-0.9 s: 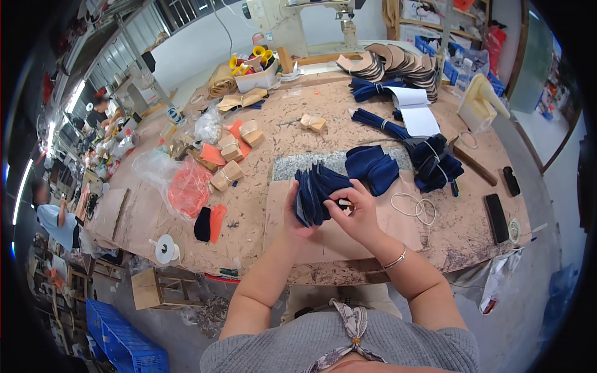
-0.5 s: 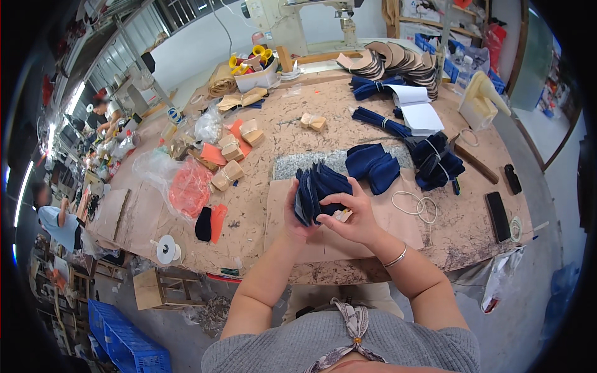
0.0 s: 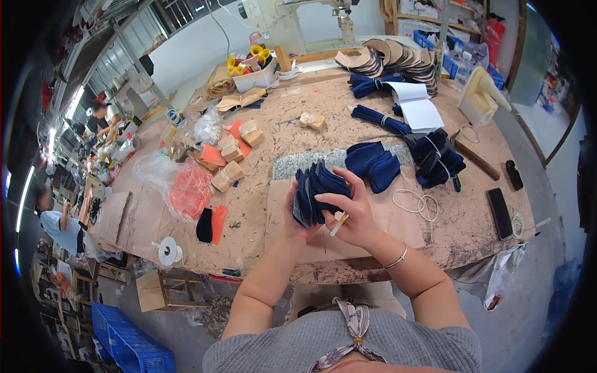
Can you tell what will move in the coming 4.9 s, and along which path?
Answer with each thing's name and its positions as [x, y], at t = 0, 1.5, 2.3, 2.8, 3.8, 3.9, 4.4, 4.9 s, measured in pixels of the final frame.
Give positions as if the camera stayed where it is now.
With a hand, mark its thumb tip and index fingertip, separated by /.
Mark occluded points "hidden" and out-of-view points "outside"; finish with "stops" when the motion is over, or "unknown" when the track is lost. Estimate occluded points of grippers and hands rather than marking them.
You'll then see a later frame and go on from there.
right hand: [329, 211]/[321, 200] [331, 204]/[332, 190] [335, 204]/[329, 192] [322, 218]/[329, 194] [324, 215]/[328, 202] [325, 214]/[329, 202] [328, 210]/[329, 201] [332, 210]/[337, 201]

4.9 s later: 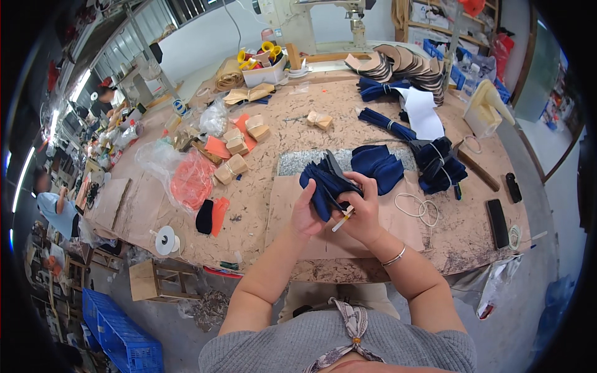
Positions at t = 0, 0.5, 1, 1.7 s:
stack of navy fabric pieces: [329, 186] [326, 185] [327, 184] [342, 178]
small white and yellow pen: [342, 220] [335, 227] [339, 223] [361, 201]
right hand: [335, 209]/[341, 199] [338, 208]/[337, 201] [344, 204]/[342, 198] [349, 189]/[357, 182]

